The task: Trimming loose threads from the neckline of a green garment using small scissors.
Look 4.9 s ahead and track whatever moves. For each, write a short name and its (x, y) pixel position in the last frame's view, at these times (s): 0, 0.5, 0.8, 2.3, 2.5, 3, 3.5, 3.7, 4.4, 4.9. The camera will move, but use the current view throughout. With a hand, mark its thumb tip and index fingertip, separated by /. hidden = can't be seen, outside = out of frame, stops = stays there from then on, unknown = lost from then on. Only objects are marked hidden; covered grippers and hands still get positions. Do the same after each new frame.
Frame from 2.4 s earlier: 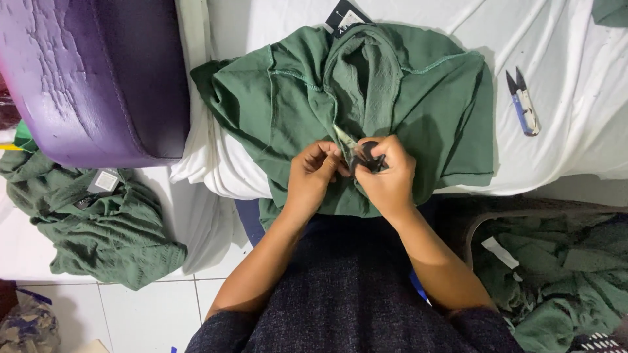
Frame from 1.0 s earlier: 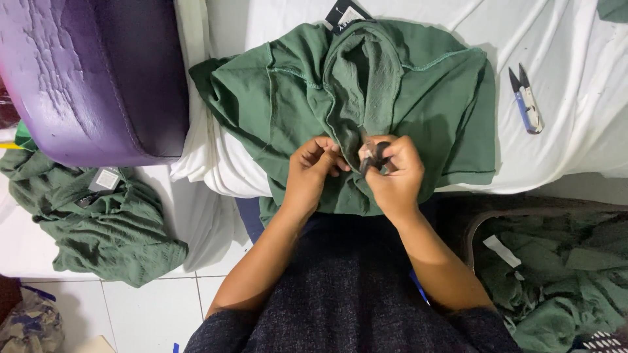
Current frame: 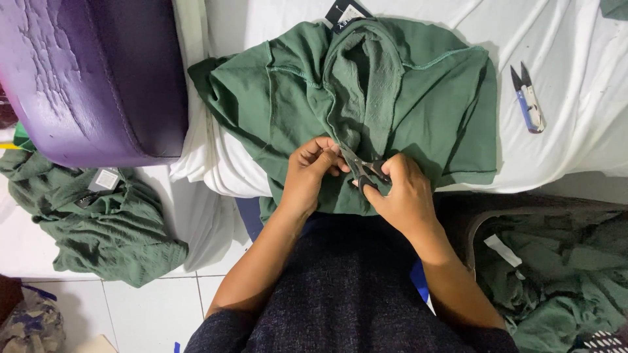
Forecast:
black-handled small scissors: (359, 167) (368, 168) (369, 159) (366, 106) (371, 106) (373, 111) (404, 123) (414, 157) (356, 152) (337, 134)
left hand: (335, 147)/(340, 149) (335, 145)/(338, 149) (336, 146)/(340, 149) (336, 131)/(338, 136) (336, 131)/(338, 136) (334, 130)/(337, 136) (324, 132)/(320, 130) (317, 118)/(310, 114) (317, 88)/(318, 90) (307, 97)/(312, 98)
right hand: (366, 181)/(387, 174) (373, 183)/(390, 177) (367, 174)/(390, 170) (353, 125)/(373, 128) (356, 124)/(376, 130) (358, 124)/(379, 130) (382, 126)/(408, 137) (385, 145)/(412, 157) (344, 162)/(350, 172) (333, 139)/(335, 161)

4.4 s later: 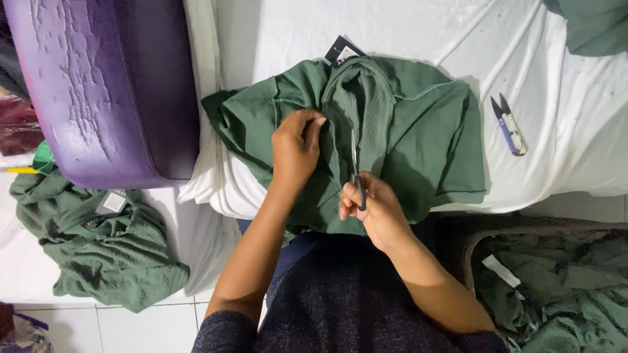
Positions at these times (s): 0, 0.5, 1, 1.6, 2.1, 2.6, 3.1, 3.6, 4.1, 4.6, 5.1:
black-handled small scissors: (356, 173) (338, 157) (336, 150) (374, 130) (343, 109) (355, 108) (345, 114) (352, 108) (330, 127) (334, 117) (359, 117)
left hand: (320, 116)/(321, 118) (311, 124)/(315, 125) (313, 132)/(316, 132) (316, 171)/(320, 181) (310, 156)/(307, 152) (321, 126)/(322, 126) (323, 128)/(322, 131) (323, 120)/(319, 119) stops
right hand: (345, 182)/(350, 192) (335, 162)/(337, 181) (333, 151)/(339, 168) (363, 145)/(372, 147) (333, 128)/(360, 109) (339, 126)/(363, 110) (337, 125)/(362, 110) (338, 123)/(361, 109) (337, 123)/(351, 111) (333, 120)/(355, 106) (342, 120)/(370, 107)

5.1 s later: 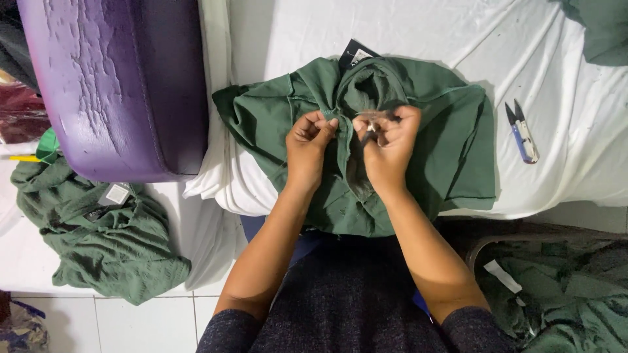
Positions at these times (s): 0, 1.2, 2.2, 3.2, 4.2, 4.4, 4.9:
black-handled small scissors: (373, 120) (346, 136) (348, 130) (352, 144) (339, 141) (336, 147) (352, 160)
left hand: (335, 121)/(330, 118) (332, 121)/(327, 119) (338, 131)/(324, 114) (333, 133)/(323, 116) (333, 145)/(322, 123) stops
right hand: (355, 122)/(385, 111) (350, 140)/(369, 126) (350, 135)/(369, 120) (345, 154)/(376, 137) (341, 141)/(361, 130) (345, 141)/(356, 131) (351, 157)/(370, 146)

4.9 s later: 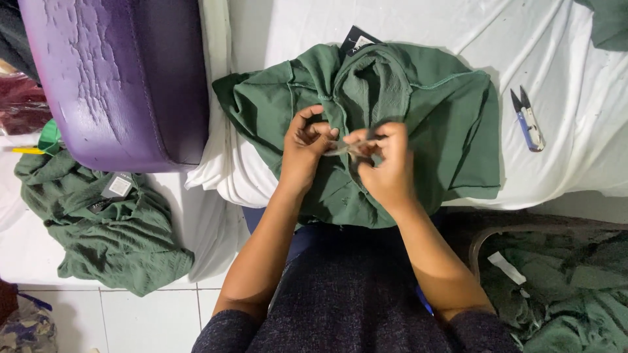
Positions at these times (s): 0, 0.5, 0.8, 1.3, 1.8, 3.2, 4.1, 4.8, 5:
black-handled small scissors: (354, 148) (335, 129) (363, 139) (342, 139) (362, 144) (352, 134) (360, 115) (400, 155) (398, 160)
left hand: (334, 130)/(322, 109) (333, 134)/(320, 110) (332, 132)/(321, 112) (334, 134)/(322, 112) (333, 132)/(321, 111) (337, 144)/(326, 119) (332, 113)/(331, 97) (332, 140)/(314, 126) (351, 159)/(335, 153)
right hand: (353, 145)/(372, 134) (345, 130)/(357, 118) (352, 147)/(367, 130) (343, 136)/(359, 125) (350, 148)/(368, 132) (352, 142)/(373, 127) (352, 124)/(372, 108) (375, 150)/(403, 139) (377, 161)/(402, 149)

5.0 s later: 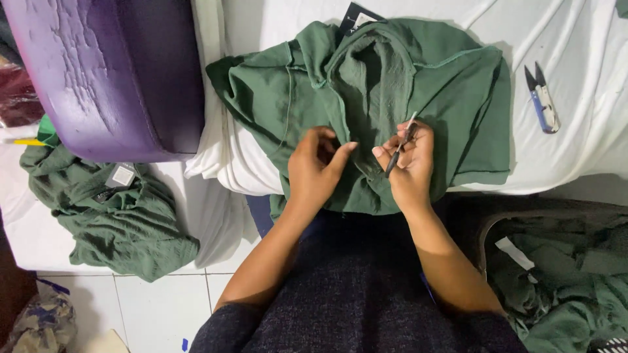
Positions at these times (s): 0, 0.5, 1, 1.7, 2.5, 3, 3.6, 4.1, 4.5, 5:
black-handled small scissors: (400, 145) (397, 151) (360, 154) (360, 134) (361, 133) (398, 138) (368, 148) (401, 166) (373, 143) (384, 138)
left hand: (350, 144)/(334, 138) (333, 143)/(333, 142) (331, 141)/(332, 143) (327, 140)/(326, 132) (344, 141)/(339, 141) (325, 138)/(329, 144) (339, 147)/(339, 149) (333, 147)/(338, 149) (342, 152)/(342, 147) (342, 151)/(348, 157)
right hand: (378, 146)/(404, 133) (371, 158)/(403, 127) (349, 159)/(380, 143) (351, 147)/(376, 128) (349, 146)/(374, 127) (369, 147)/(395, 135) (353, 161)/(378, 148) (362, 170)/(391, 149) (359, 154)/(383, 143) (364, 149)/(387, 139)

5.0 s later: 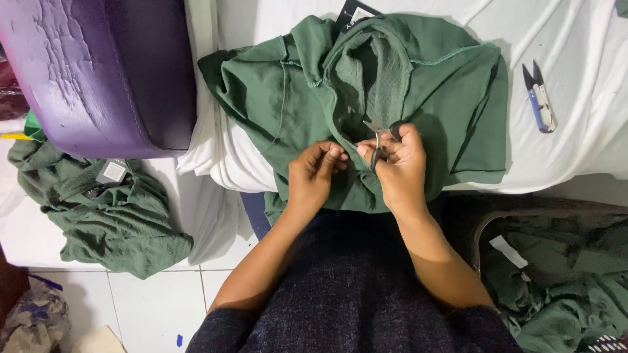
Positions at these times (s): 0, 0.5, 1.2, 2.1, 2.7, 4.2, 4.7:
black-handled small scissors: (380, 134) (381, 133) (376, 138) (376, 138) (378, 159) (391, 148) (390, 149)
left hand: (336, 147)/(343, 153) (343, 151)/(346, 152) (347, 157)/(348, 157) (349, 164)/(345, 164) (349, 151)/(347, 153) (356, 166)/(356, 163) (354, 166)/(354, 162)
right hand: (359, 145)/(382, 135) (361, 145)/(385, 135) (359, 148)/(382, 140) (359, 149)/(379, 140) (369, 163)/(394, 157) (373, 156)/(395, 149) (373, 158)/(396, 152)

